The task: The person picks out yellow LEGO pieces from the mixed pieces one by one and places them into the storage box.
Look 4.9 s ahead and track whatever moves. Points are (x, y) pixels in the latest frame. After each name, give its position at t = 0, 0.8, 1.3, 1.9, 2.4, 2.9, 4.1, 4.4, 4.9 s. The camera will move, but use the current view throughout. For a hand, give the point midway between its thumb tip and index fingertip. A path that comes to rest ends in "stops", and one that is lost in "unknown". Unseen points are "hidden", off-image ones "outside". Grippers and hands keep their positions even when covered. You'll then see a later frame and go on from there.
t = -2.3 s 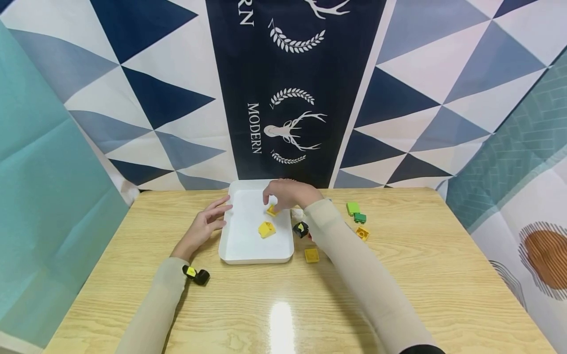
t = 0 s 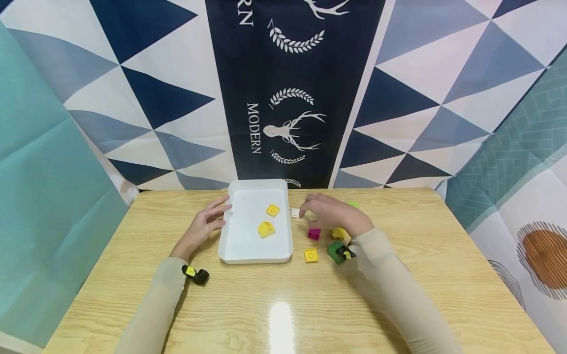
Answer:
right hand: (313, 223) (333, 228) (338, 230) (336, 234) (337, 236) (339, 236) (337, 238) (338, 237) (343, 230)

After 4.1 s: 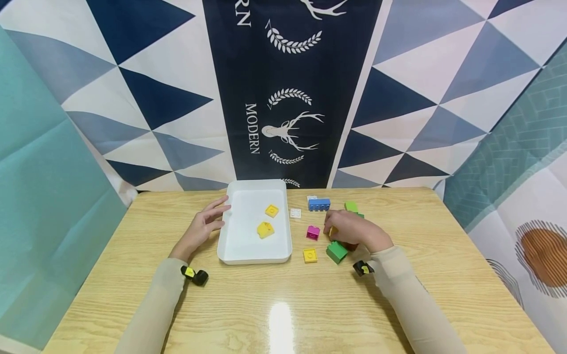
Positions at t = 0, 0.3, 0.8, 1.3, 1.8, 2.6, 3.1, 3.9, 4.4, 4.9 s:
flat yellow LEGO piece: (334, 231) (334, 230) (340, 225) (337, 221) (334, 216) (331, 213) (332, 206) (320, 205) (310, 203) (300, 201)
right hand: (336, 238) (337, 237) (341, 230) (339, 228) (337, 220) (334, 216) (334, 209) (323, 210) (314, 208) (302, 206)

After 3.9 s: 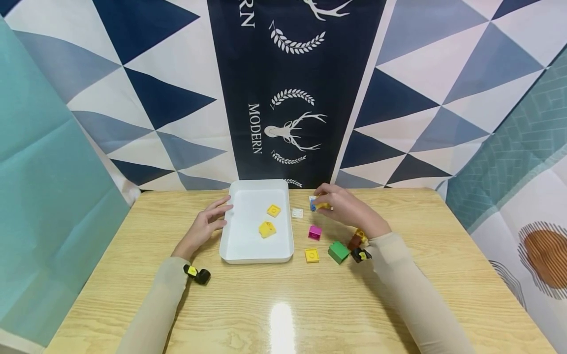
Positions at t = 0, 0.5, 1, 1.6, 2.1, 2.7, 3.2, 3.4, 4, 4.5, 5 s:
flat yellow LEGO piece: (322, 206) (312, 203) (302, 201) (289, 199) (281, 201) (266, 204) (262, 205) (262, 206) (259, 211) (259, 216) (258, 217)
right hand: (325, 210) (316, 208) (304, 206) (291, 205) (284, 206) (269, 209) (264, 212) (265, 213) (263, 218) (264, 223) (264, 224)

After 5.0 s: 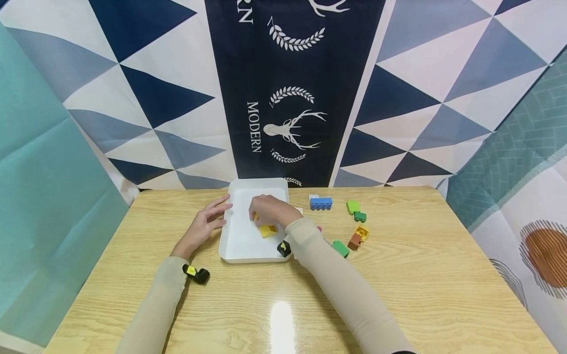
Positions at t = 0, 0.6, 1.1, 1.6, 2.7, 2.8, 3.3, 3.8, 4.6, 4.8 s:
right hand: (264, 223) (262, 222) (262, 225) (262, 221) (268, 218) (270, 218) (281, 221) (296, 220) (313, 221) (319, 221)

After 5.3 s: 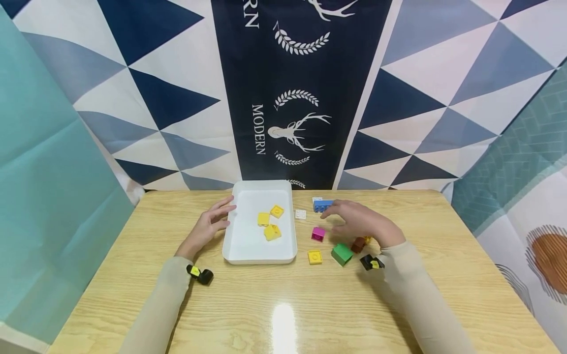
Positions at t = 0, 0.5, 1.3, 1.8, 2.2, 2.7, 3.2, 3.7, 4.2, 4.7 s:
orange-yellow LEGO brick: (368, 239) (368, 239) (368, 239) (368, 239) (368, 239) (364, 232) (364, 233) (364, 233) (364, 231) (367, 226)
right hand: (335, 225) (344, 228) (363, 223) (368, 233) (370, 238) (372, 240) (372, 241) (371, 243) (371, 241) (371, 235)

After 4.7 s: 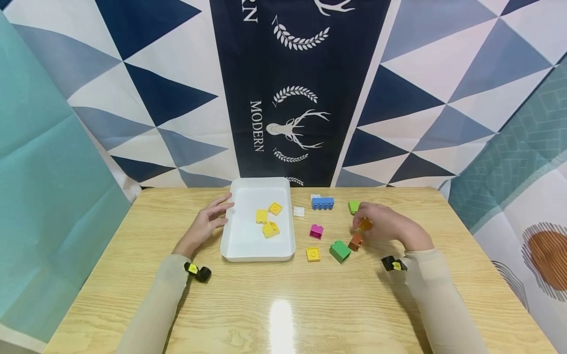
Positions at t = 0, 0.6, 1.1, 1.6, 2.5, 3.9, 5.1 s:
orange-yellow LEGO brick: (365, 224) (360, 220) (352, 215) (349, 214) (347, 210) (326, 204) (303, 197)
right hand: (369, 233) (362, 227) (355, 219) (352, 218) (348, 215) (329, 210) (306, 203)

